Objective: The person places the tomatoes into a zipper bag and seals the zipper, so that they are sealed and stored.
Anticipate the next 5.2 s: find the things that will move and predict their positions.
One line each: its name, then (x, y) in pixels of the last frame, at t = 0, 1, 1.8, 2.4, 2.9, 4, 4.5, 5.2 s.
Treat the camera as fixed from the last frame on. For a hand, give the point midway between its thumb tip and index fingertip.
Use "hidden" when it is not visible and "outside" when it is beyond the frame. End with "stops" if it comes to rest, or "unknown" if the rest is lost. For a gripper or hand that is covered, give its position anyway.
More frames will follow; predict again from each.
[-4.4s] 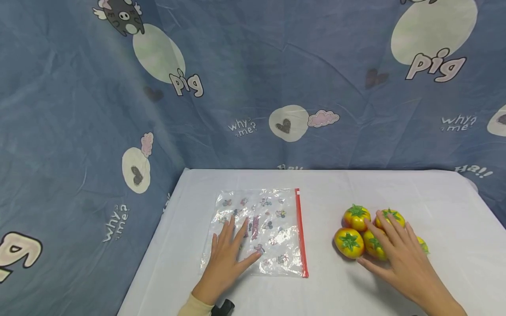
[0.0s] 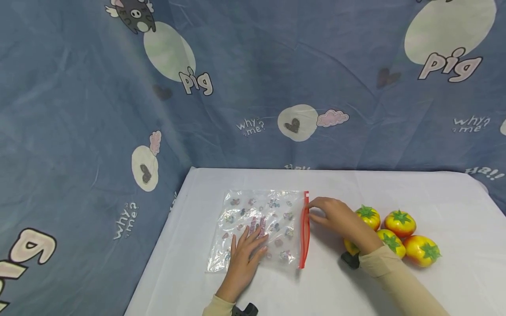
left hand: (261, 241) (260, 240) (259, 239) (257, 238) (267, 234) (301, 223) (297, 236) (289, 234)

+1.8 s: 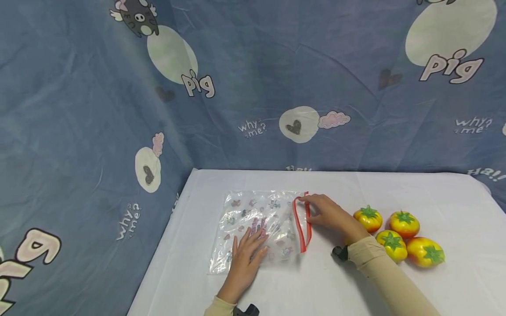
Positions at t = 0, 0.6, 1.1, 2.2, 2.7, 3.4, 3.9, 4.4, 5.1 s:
left hand: (261, 241) (259, 239) (269, 236) (303, 224) (299, 237) (291, 236) (289, 238) stops

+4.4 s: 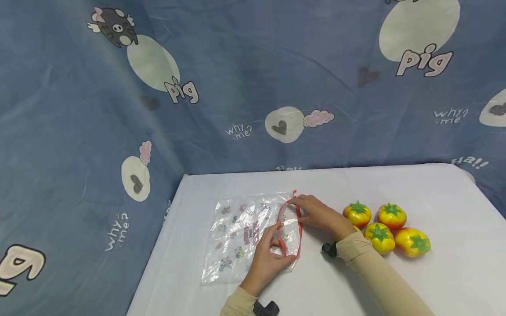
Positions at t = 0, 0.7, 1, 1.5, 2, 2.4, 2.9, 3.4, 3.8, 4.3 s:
yellow-red tomato: (357, 215) (357, 215) (357, 215) (357, 215) (356, 214) (354, 214) (347, 206) (324, 207) (308, 212) (297, 213)
right hand: (285, 212) (292, 208) (310, 203) (342, 201) (343, 210) (342, 213) (337, 204) (316, 206) (299, 212) (289, 213)

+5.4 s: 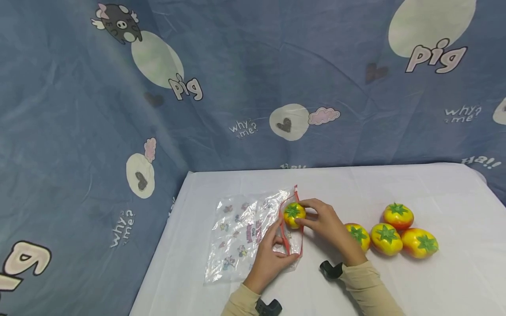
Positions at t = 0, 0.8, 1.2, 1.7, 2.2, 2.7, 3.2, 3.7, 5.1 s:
yellow-red tomato: (294, 215) (290, 211) (289, 211) (288, 211) (287, 212) stops
right hand: (289, 211) (288, 211) (289, 211) (288, 211) (286, 213) (285, 215) (283, 217) (284, 214) (326, 225)

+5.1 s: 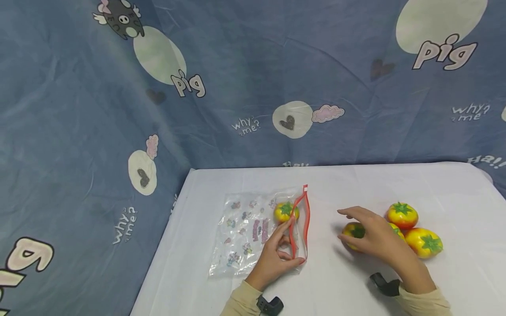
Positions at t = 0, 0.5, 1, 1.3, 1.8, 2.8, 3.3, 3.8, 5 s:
yellow-red tomato: (357, 236) (357, 236) (358, 236) (356, 235) (349, 230) (330, 220) (324, 215) (314, 215) (305, 213)
right hand: (329, 225) (343, 232) (347, 238) (346, 236) (342, 230) (323, 219) (319, 215) (310, 215) (299, 213)

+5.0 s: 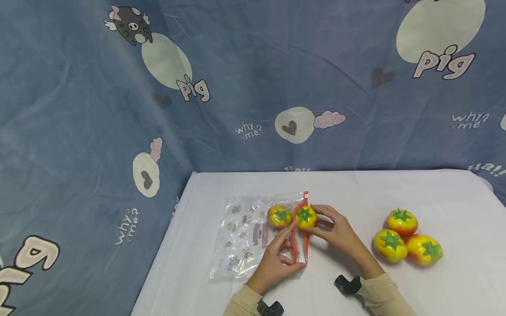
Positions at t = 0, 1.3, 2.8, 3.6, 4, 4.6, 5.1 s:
yellow-red tomato: (306, 217) (297, 216) (290, 216) stops
right hand: (300, 218) (297, 217) (297, 221) (317, 229) (334, 232) (362, 234) (380, 237)

